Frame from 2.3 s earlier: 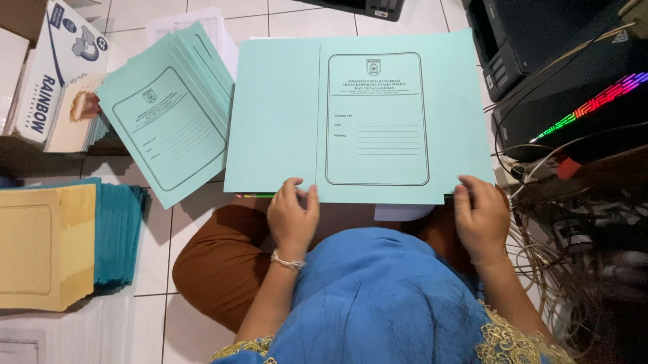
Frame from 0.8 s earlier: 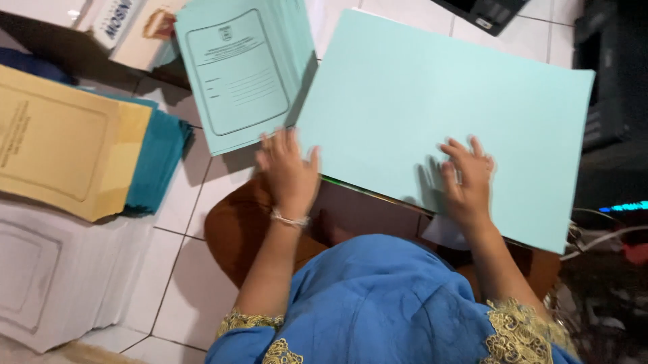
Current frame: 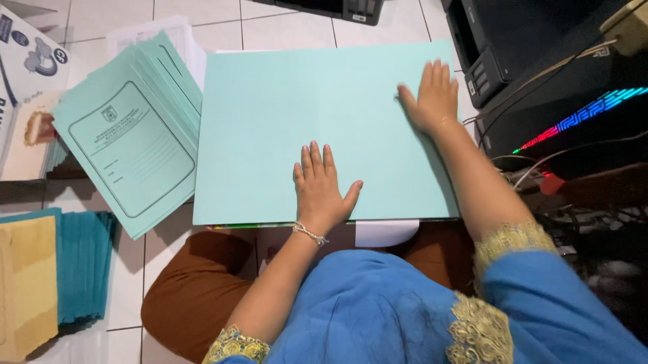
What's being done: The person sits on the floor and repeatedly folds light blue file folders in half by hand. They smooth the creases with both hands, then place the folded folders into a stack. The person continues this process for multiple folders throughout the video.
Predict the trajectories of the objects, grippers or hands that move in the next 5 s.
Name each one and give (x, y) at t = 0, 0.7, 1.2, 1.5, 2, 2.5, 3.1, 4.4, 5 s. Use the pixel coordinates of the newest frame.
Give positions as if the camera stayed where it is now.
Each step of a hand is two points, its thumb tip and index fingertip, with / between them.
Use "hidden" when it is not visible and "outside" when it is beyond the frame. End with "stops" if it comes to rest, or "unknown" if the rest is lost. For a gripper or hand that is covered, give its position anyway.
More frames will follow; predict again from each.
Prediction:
light blue printed folder: (326, 136) (346, 129) (352, 130) (351, 149) (337, 145) (331, 138) (329, 138) (329, 177) (374, 167)
left hand: (359, 181)/(325, 146) (369, 136)/(330, 108) (368, 154)/(341, 121) (358, 201)/(328, 164) (359, 202)/(328, 163) (358, 203)/(326, 164) (359, 203)/(327, 164) (198, 198)/(184, 176) (351, 160)/(323, 128)
right hand: (401, 86)/(431, 62) (422, 189)/(451, 163) (421, 187)/(466, 161) (422, 189)/(474, 160) (401, 125)/(429, 107) (399, 108)/(429, 89) (398, 62)/(427, 46) (394, 194)/(408, 167) (471, 169)/(444, 135)

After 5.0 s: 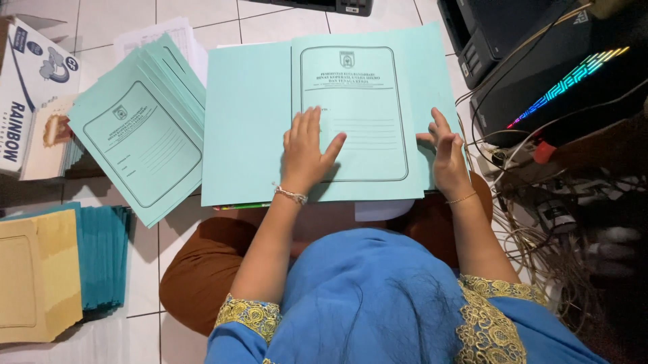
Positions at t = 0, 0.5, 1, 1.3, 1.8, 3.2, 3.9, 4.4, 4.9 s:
left hand: (345, 137)/(317, 110) (355, 161)/(320, 129) (351, 155)/(319, 125) (345, 86)/(319, 64) (352, 172)/(332, 140) (336, 186)/(323, 156) (348, 148)/(322, 124) (339, 124)/(320, 101) (341, 182)/(329, 153)
right hand: (459, 137)/(435, 110) (351, 111)/(378, 87) (368, 109)/(377, 87) (379, 171)/(383, 144) (375, 166)/(383, 139) (378, 139)/(392, 115) (376, 143)/(388, 119) (378, 141)/(387, 117) (356, 181)/(367, 153)

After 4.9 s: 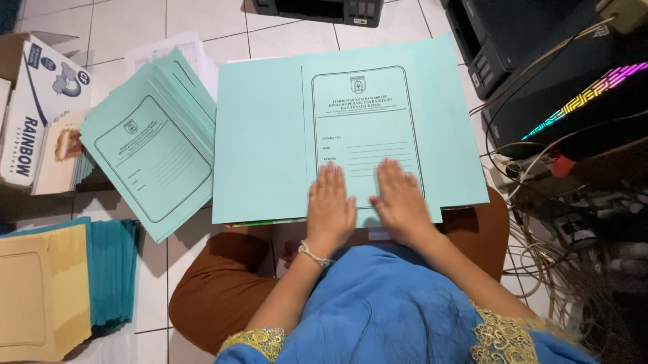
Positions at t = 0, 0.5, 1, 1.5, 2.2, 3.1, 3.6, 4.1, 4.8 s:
left hand: (353, 199)/(340, 169) (346, 195)/(326, 167) (352, 135)/(326, 114) (347, 182)/(330, 155) (355, 205)/(339, 174) (349, 100)/(329, 80) (352, 201)/(336, 171) (344, 204)/(325, 176) (310, 227)/(306, 228)
right hand: (368, 197)/(378, 168) (372, 82)/(391, 61) (387, 188)/(402, 156) (388, 186)/(402, 156) (376, 156)/(400, 128) (388, 197)/(406, 161) (388, 194)/(405, 160) (377, 207)/(397, 170) (435, 212)/(442, 191)

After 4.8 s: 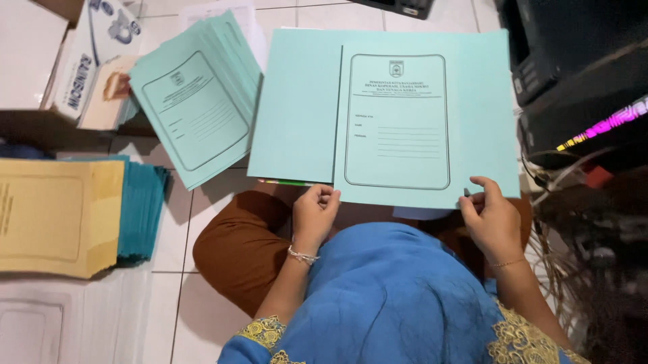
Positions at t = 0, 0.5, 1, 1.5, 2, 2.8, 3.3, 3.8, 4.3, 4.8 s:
light blue printed folder: (397, 121) (199, 107) stops
light blue printed folder: (299, 106) (299, 106) (299, 106) (299, 106) (372, 115) (373, 117) (378, 112) (371, 122) (369, 119) (365, 118)
left hand: (339, 195)/(335, 195) (182, 186)/(182, 190) (203, 172)/(190, 177) (401, 148)/(374, 111) (403, 163)/(374, 124) (417, 69)/(387, 45) (405, 143)/(375, 110) (393, 163)/(359, 130) (392, 163)/(358, 129) (388, 161)/(356, 125)
right hand: (464, 200)/(474, 181) (271, 124)/(264, 118) (287, 156)/(286, 147) (467, 159)/(491, 137) (447, 73)/(475, 55) (465, 174)/(483, 145) (464, 171)/(523, 149) (454, 180)/(510, 155) (437, 124)/(466, 109) (440, 97)/(469, 76)

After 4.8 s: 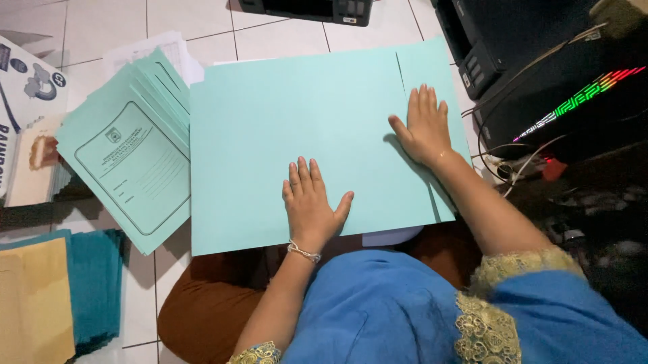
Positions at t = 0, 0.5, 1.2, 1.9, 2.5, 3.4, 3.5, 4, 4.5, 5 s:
light blue printed folder: (320, 148) (321, 149) (321, 149) (367, 135) (369, 138) (368, 140) (368, 138) (371, 139) (372, 143) (373, 152)
left hand: (350, 192)/(310, 161) (328, 202)/(284, 169) (216, 216)/(214, 211) (366, 168)/(331, 136) (371, 171)/(334, 139) (354, 199)/(336, 169) (356, 199)/(336, 170) (357, 173)/(330, 145) (335, 85)/(312, 69) (355, 174)/(335, 148)
right hand: (390, 118)/(415, 89) (393, 124)/(421, 101) (414, 52)/(405, 53) (453, 40)/(421, 45) (378, 79)/(394, 54) (388, 212)/(407, 177) (389, 187)/(412, 154) (371, 71)/(392, 49) (372, 98)/(393, 77) (392, 199)/(417, 165)

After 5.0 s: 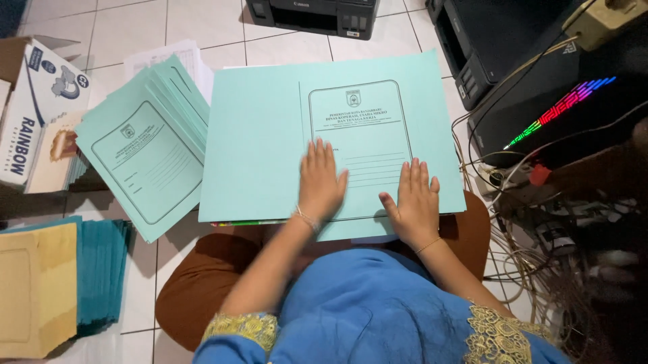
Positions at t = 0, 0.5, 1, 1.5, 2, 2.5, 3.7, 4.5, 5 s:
light blue printed folder: (363, 151) (361, 149) (360, 148) (360, 146) (356, 140) (357, 140) stops
left hand: (346, 170)/(329, 146) (347, 195)/(331, 166) (345, 192)/(328, 166) (342, 104)/(324, 84) (355, 195)/(343, 167) (339, 196)/(324, 168) (355, 200)/(350, 168) (346, 189)/(327, 161) (341, 139)/(323, 115)
right hand: (379, 194)/(404, 165) (370, 166)/(395, 140) (381, 130)/(387, 108) (389, 165)/(395, 142) (360, 185)/(364, 159) (368, 113)/(379, 91) (358, 192)/(360, 167) (384, 161)/(397, 140) (391, 185)/(402, 161)

